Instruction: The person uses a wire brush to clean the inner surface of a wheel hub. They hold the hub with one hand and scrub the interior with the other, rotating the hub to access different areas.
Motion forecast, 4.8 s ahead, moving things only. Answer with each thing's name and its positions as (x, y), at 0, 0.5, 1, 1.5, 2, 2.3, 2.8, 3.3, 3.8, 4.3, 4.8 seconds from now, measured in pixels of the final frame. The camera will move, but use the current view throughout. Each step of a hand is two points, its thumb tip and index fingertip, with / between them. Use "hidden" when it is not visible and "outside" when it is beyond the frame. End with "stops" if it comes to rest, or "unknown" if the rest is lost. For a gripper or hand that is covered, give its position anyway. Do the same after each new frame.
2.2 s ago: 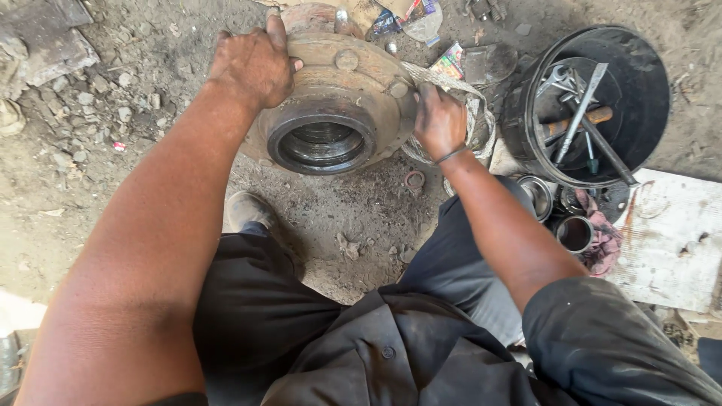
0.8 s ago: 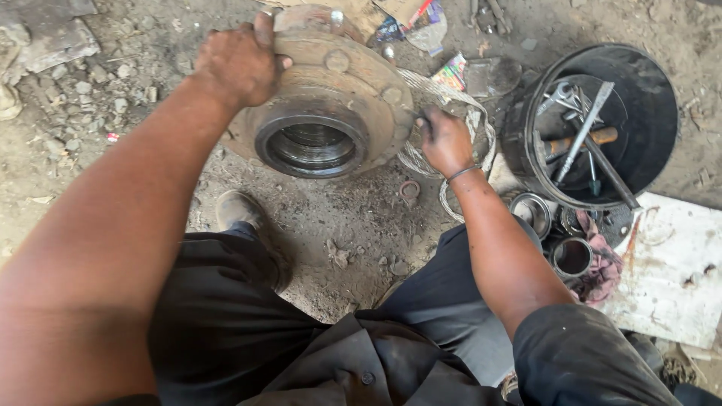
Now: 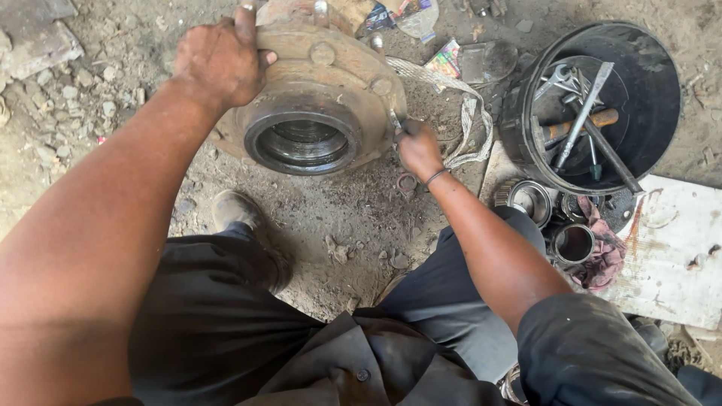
small metal wire brush: (398, 123) (395, 113) (395, 119) (409, 113) (408, 120) (409, 105) (411, 108) (416, 102) (413, 98) (409, 93) (415, 105)
left hand: (275, 51)/(240, 11) (271, 55)/(236, 14) (269, 57)/(234, 38) (266, 62)/(235, 62) (273, 54)/(242, 45) (265, 62)/(231, 66) (284, 55)/(254, 50) (293, 49)/(274, 48) (291, 54)/(261, 59) (287, 59)/(252, 65) (285, 62)/(238, 48)
right hand: (397, 130)/(398, 132) (395, 120)/(395, 116) (396, 128)/(394, 133) (408, 115)/(411, 120) (403, 117)/(405, 125) (406, 106)/(411, 113) (410, 108)/(414, 113) (414, 102)/(419, 107) (413, 103)/(419, 110) (408, 98)/(409, 104) (407, 107)/(411, 108)

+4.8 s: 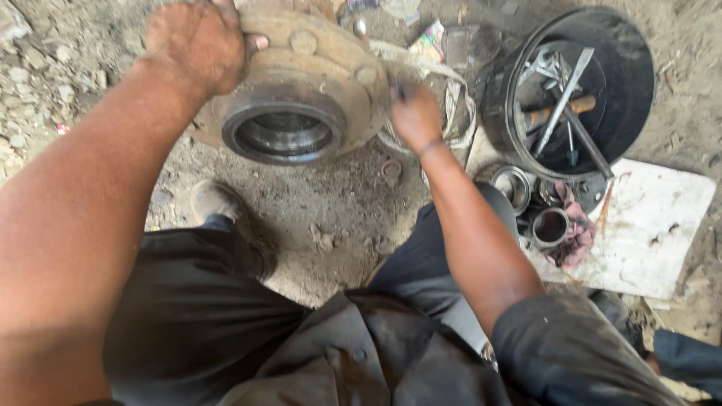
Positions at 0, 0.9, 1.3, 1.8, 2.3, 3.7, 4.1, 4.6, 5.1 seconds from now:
rusty metal wheel hub: (291, 83) (291, 84) (279, 77) (285, 75) (299, 74) (297, 76) (350, 61) (388, 19) (312, 74)
small metal wire brush: (398, 89) (337, 52) (301, 30) hidden hidden (404, 88) hidden hidden hidden
left hand: (263, 45)/(210, 28) (275, 42)/(221, 4) (260, 35)/outside (262, 36)/(211, 3) (304, 44)/outside (299, 30)/outside (376, 1)/outside outside (342, 34)/outside
right hand: (390, 91)/(394, 93) (348, 62)/(341, 52) (299, 36)/(306, 25) (339, 57)/(340, 51) (332, 47)/(347, 33) (404, 94)/(405, 87) (458, 99)/(470, 82) (507, 46)/(508, 49) (406, 120)/(409, 113)

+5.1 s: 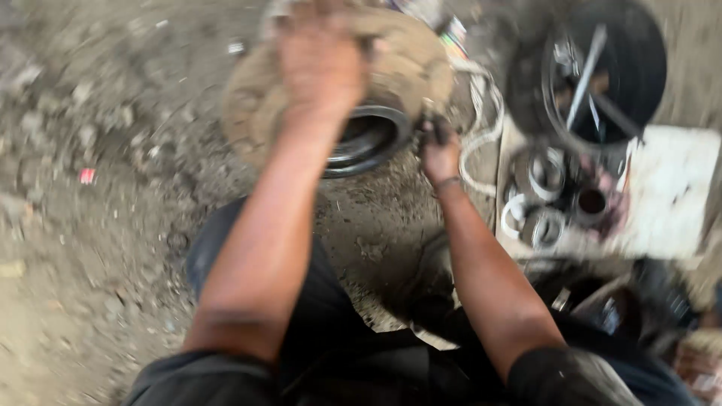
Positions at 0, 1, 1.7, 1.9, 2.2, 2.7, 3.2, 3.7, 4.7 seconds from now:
rusty metal wheel hub: (341, 86) (329, 86) stops
small metal wire brush: hidden (393, 89) (418, 103) (417, 104) (429, 95) (428, 99) (428, 118) (428, 97) (422, 116)
left hand: (369, 41)/(334, 0) (336, 52)/(305, 4) (327, 50)/(298, 7) (326, 50)/(297, 5) (327, 51)/(298, 4) (324, 51)/(297, 12) (325, 47)/(301, 4) (329, 49)/(303, 6) (333, 49)/(308, 3)
right hand: (427, 121)/(427, 114) (394, 104)/(388, 114) (420, 113)/(415, 120) (417, 115)/(412, 122) (426, 109)/(420, 116) (424, 110)/(418, 116) (427, 119)/(423, 129) (428, 112)/(424, 121) (422, 112)/(420, 115)

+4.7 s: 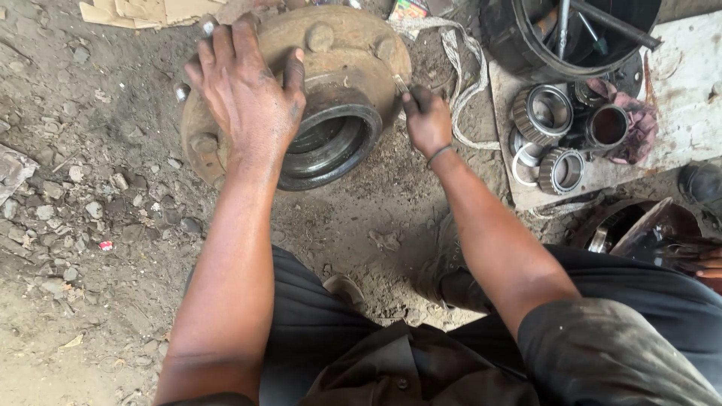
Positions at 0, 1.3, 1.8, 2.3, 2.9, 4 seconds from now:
small metal wire brush: (405, 90) (404, 55) (399, 54) (416, 60) (405, 70) (393, 75)
left hand: (290, 56)/(249, 19) (303, 45)/(260, 8) (295, 31)/(263, 6) (288, 22)/(257, 10) (259, 36)/(231, 26) (252, 29)/(228, 10)
right hand: (404, 86)/(403, 89) (410, 51)/(399, 41) (397, 53)/(396, 48) (440, 68)/(435, 59) (426, 64)/(413, 58) (413, 63)/(402, 60)

